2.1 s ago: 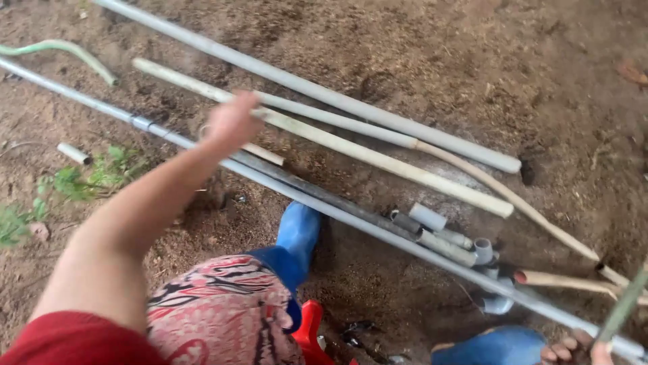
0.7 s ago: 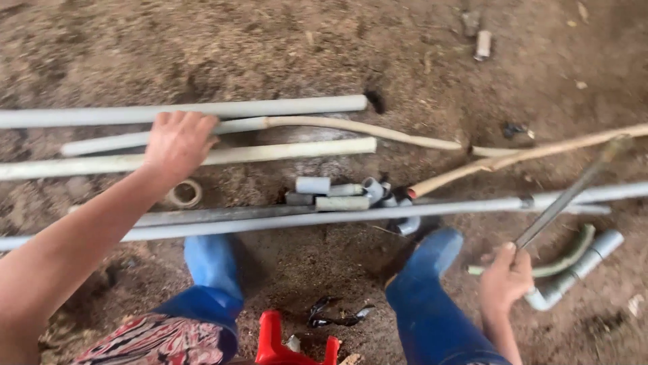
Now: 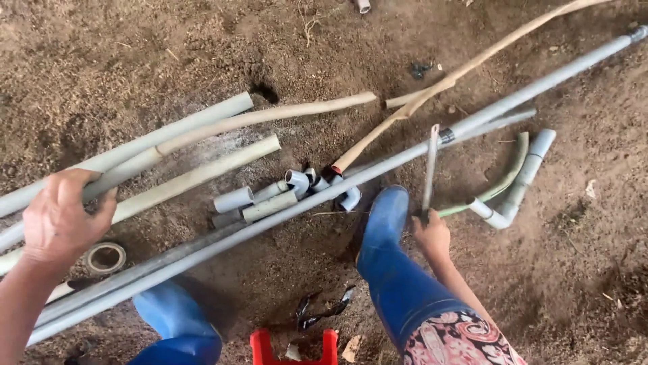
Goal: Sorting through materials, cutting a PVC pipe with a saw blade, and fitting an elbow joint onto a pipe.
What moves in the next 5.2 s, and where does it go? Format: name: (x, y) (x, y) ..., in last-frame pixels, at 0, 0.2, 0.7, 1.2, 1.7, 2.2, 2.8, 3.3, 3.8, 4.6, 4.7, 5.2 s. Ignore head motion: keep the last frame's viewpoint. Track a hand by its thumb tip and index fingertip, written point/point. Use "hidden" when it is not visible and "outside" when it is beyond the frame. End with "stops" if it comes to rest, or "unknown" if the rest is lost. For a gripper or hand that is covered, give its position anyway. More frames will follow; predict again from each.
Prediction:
metal hacksaw blade: (430, 172) (430, 167) (424, 153) (433, 182) stops
grey PVC pipe joined to a tan hose: (157, 153) (164, 154) (192, 148) (318, 149) (321, 151) (331, 144) (360, 137) (374, 129) (382, 126) (367, 146) (374, 138) (404, 128)
left hand: (105, 188)/(86, 174) (112, 191)/(88, 175) (145, 208)/(134, 170) (266, 218)/(261, 181) (239, 232)/(222, 207) (240, 252)/(234, 238) (230, 248)/(218, 238) (250, 272)/(242, 253) (221, 250)/(214, 228) (220, 246)/(201, 240) (229, 258)/(219, 226) (229, 265)/(216, 252)
right hand: (417, 220)/(422, 217) (415, 218)/(428, 215) (409, 176)/(423, 164) (347, 125)/(338, 140) (335, 116)/(341, 127) (337, 130)/(349, 127) (404, 77)/(389, 105) (411, 68)/(401, 107) (466, 64)/(433, 101) (502, 55)/(478, 74) (509, 53)/(484, 66) (550, 34)/(517, 65)

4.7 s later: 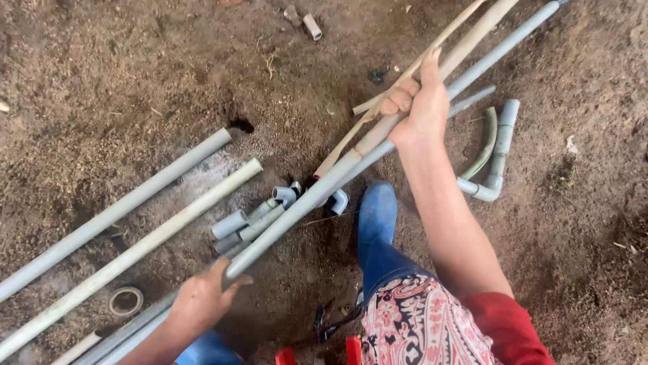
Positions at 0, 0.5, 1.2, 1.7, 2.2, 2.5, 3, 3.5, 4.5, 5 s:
grey PVC pipe joined to a tan hose: (357, 153) (380, 139) (276, 113) (120, 50) (106, 123) (138, 122) (148, 119) (148, 122) (150, 82) (130, 87)
left hand: (244, 285)/(231, 257) (244, 291)/(232, 281) (255, 148)/(246, 109) (204, 63)/(185, 41) (161, 121)/(151, 112) (208, 119)/(186, 90) (216, 106)/(188, 91) (225, 105)/(211, 114) (210, 75)/(188, 58) (204, 72)/(169, 29)
right hand: (436, 58)/(420, 72) (463, 37)/(445, 66) outside outside (164, 24)/(201, 31) outside/(238, 16) outside outside outside outside

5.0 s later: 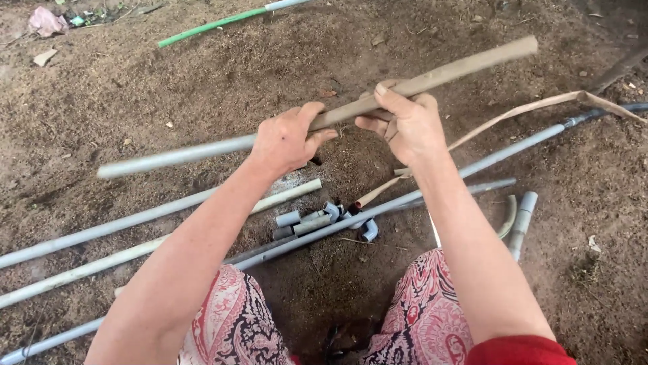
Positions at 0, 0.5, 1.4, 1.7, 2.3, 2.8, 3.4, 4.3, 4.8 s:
grey PVC pipe joined to a tan hose: (302, 126) (313, 134) (310, 142) (318, 144) (313, 130) (317, 131) (314, 129) (296, 137) (288, 137)
left hand: (328, 128)/(320, 111) (348, 137)/(330, 124) (342, 148)/(339, 120) (344, 144)/(345, 148) (345, 131)/(343, 121) (345, 134)/(339, 122) (337, 134)/(325, 129) (325, 138)/(318, 139) (313, 140)/(302, 143)
right hand: (381, 84)/(383, 87) (371, 83)/(364, 108) (372, 90)/(374, 98) (394, 80)/(392, 89) (364, 103)/(364, 91) (352, 111)/(359, 99) (358, 96)/(363, 96) (392, 71)/(375, 89) (430, 66)/(394, 84)

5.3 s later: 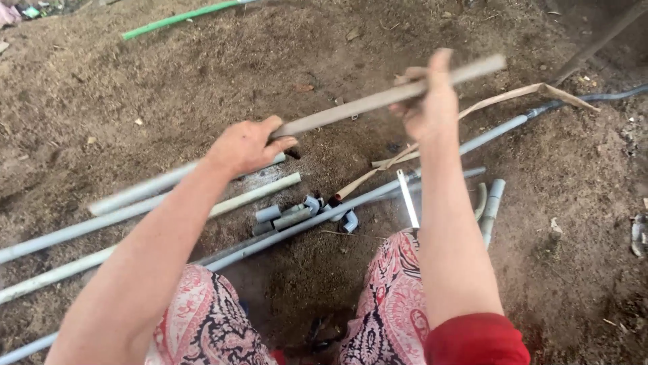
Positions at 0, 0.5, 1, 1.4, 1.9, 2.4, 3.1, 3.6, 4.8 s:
grey PVC pipe joined to a tan hose: (261, 137) (270, 136) (280, 134) (296, 139) (331, 102) (333, 108) (320, 105) (322, 113) (371, 101)
left hand: (292, 136)/(277, 138) (304, 139)/(280, 139) (309, 135)/(287, 132) (317, 141)/(306, 129) (302, 128)/(285, 122) (314, 134)/(306, 157) (299, 127)/(275, 127) (305, 138)/(279, 130) (273, 153)/(261, 143)
right hand: (437, 51)/(404, 70) (441, 50)/(422, 60) (361, 56)/(359, 74) (340, 77)/(347, 93) (338, 73)/(338, 85) (350, 68)/(349, 79) (347, 65)/(331, 87) (345, 87)/(340, 94) (414, 60)/(407, 76)

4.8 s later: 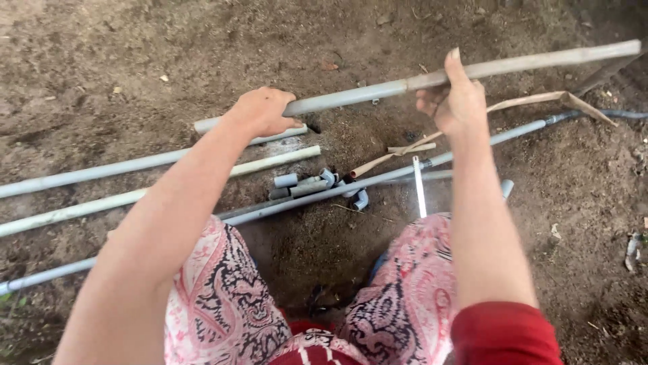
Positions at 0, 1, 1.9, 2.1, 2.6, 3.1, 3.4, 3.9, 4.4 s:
grey PVC pipe joined to a tan hose: (407, 85) (292, 120) (267, 125) (266, 127) (265, 129) (270, 131) (268, 131) (268, 126) (262, 125)
left hand: (299, 127)/(288, 116) (269, 156)/(265, 145) (286, 167)/(279, 161) (284, 170)/(278, 166) (281, 171)/(275, 165) (279, 185)/(274, 172) (263, 182)/(256, 178) (261, 169)/(256, 168) (273, 163)/(270, 167)
right hand: (458, 48)/(447, 64) (323, 132)/(323, 137) (317, 159)/(324, 164) (317, 164)/(322, 172) (314, 162)/(326, 172) (321, 163)/(331, 169) (315, 162)/(332, 170) (318, 164)/(331, 170) (295, 178)/(304, 181)

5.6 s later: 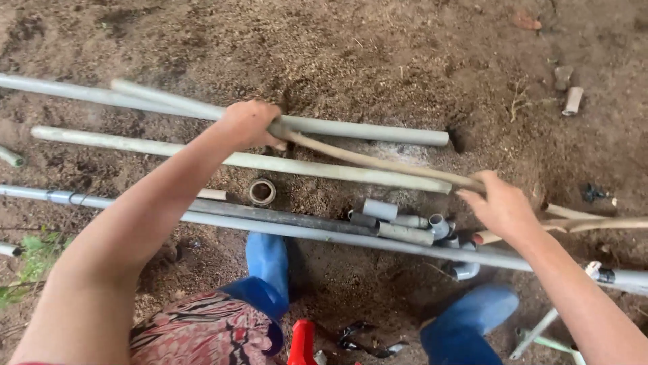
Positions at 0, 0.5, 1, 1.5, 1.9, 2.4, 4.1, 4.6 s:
grey PVC pipe joined to a tan hose: (283, 132) (297, 141) (279, 142) (390, 164) (390, 164) (390, 164) (337, 135) (292, 135)
left hand: (277, 144)/(267, 129) (266, 155)/(270, 136) (255, 149)/(256, 128) (388, 157)/(384, 146) (393, 172)/(393, 166) (380, 172)/(383, 166) (328, 143)/(324, 134) (300, 152)/(300, 135)
right hand: (468, 191)/(477, 182) (458, 179)/(460, 171) (590, 210)/(588, 205) (563, 210)/(559, 209) (555, 214)/(563, 211) (580, 225)/(575, 227) (568, 203)/(576, 193) (464, 177)/(455, 158)

